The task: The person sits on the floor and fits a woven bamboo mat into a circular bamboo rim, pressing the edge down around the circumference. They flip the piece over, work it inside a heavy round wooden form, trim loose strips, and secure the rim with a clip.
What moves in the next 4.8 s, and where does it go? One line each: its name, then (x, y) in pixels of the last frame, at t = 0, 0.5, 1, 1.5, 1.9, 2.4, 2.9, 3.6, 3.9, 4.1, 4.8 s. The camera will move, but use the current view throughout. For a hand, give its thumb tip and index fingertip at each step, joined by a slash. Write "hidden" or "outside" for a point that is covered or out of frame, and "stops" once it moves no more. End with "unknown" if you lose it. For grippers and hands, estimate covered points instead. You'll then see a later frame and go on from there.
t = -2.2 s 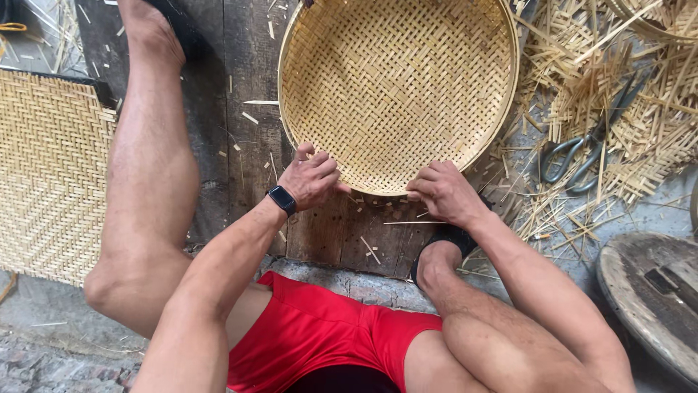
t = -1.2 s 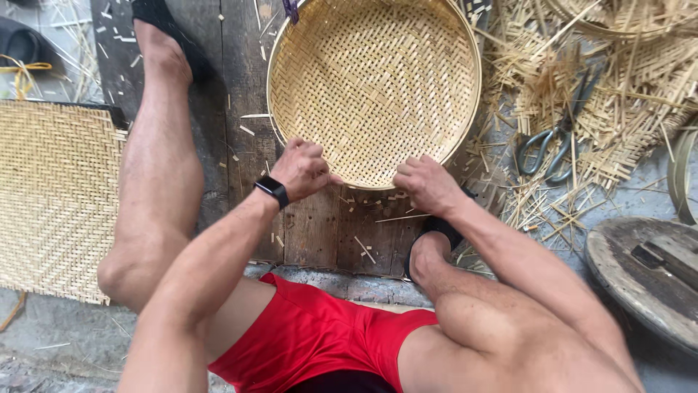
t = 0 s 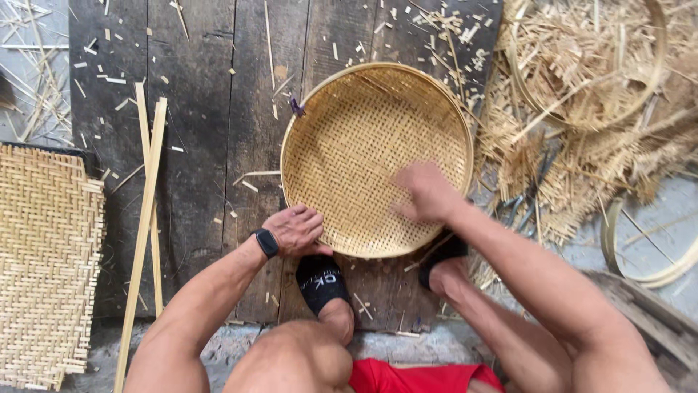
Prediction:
round woven bamboo tray: (376, 160) (373, 167) (375, 168) (373, 173) (369, 175) (368, 176) (367, 175) (366, 173) (364, 170) (366, 167) (369, 155)
left hand: (330, 253)/(312, 232) (329, 259)/(309, 240) (331, 260)/(308, 243) (332, 263)/(310, 245) (331, 265)/(308, 246) (329, 268)/(304, 250) (330, 264)/(306, 246) (334, 260)/(312, 239) (340, 256)/(318, 240) (342, 253)/(321, 237) (347, 240)/(326, 233)
right hand: (396, 209)/(391, 183) (353, 93)/(375, 77) (330, 96)/(355, 80) (368, 90)/(391, 80) (388, 92)/(401, 92) (391, 89)/(406, 98) (430, 113)/(437, 114) (452, 157)/(462, 155) (448, 167)/(458, 168) (443, 172)/(457, 164) (372, 243)/(376, 234)

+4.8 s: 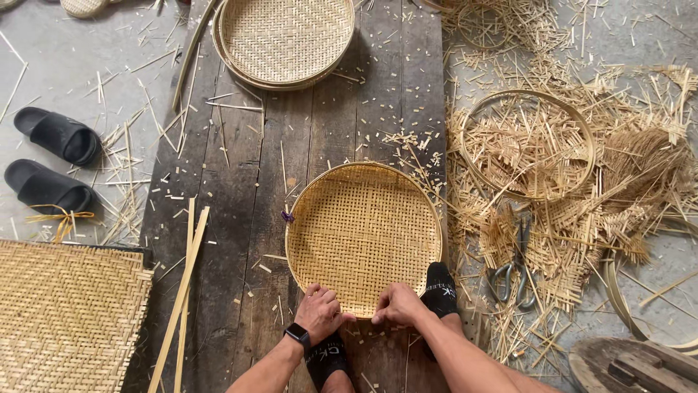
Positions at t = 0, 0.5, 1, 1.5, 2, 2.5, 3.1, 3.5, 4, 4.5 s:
round woven bamboo tray: (364, 239) (360, 242) (359, 236) (361, 228) (360, 223) (362, 224) (363, 225) (362, 227) (361, 230) (356, 225)
left hand: (352, 317)/(333, 313) (336, 319)/(327, 312) (342, 313)/(333, 308) (342, 304)/(335, 297) (342, 310)/(333, 304) (331, 314)/(329, 308) (329, 307)/(325, 306) (328, 308)/(326, 302) (307, 292)/(307, 296) (309, 285)/(302, 288)
right hand: (376, 320)/(379, 311) (392, 313)/(392, 314) (357, 315)/(359, 311) (360, 310)/(363, 303) (364, 312)/(370, 302) (347, 318)/(347, 309) (347, 316)/(349, 310) (360, 316)/(363, 310) (355, 318)/(366, 312) (413, 284)/(419, 283)

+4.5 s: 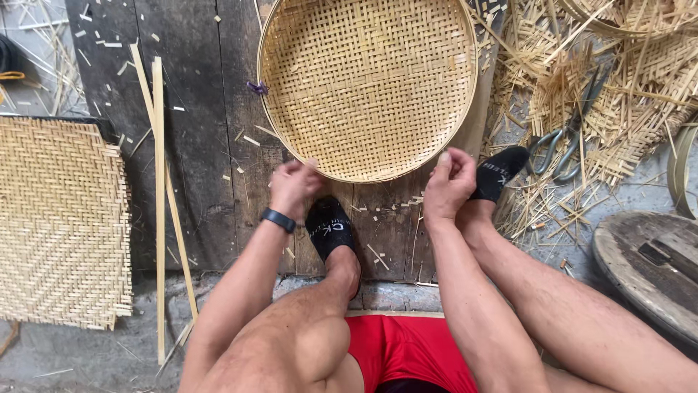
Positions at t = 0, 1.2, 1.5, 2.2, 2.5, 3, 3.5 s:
round woven bamboo tray: (366, 74) (358, 75) (358, 70) (359, 73) (361, 52) (368, 43) (335, 66)
left hand: (308, 154)/(301, 157) (336, 165)/(341, 170) (332, 172)/(331, 186) (351, 180)/(339, 178) (351, 167)/(337, 150) (361, 156)/(345, 142) (329, 182)/(356, 169)
right hand: (436, 152)/(444, 151) (387, 165)/(384, 163) (381, 175)/(384, 190) (366, 187)/(372, 181) (376, 167)/(385, 153) (372, 154)/(397, 142) (444, 123)/(452, 117)

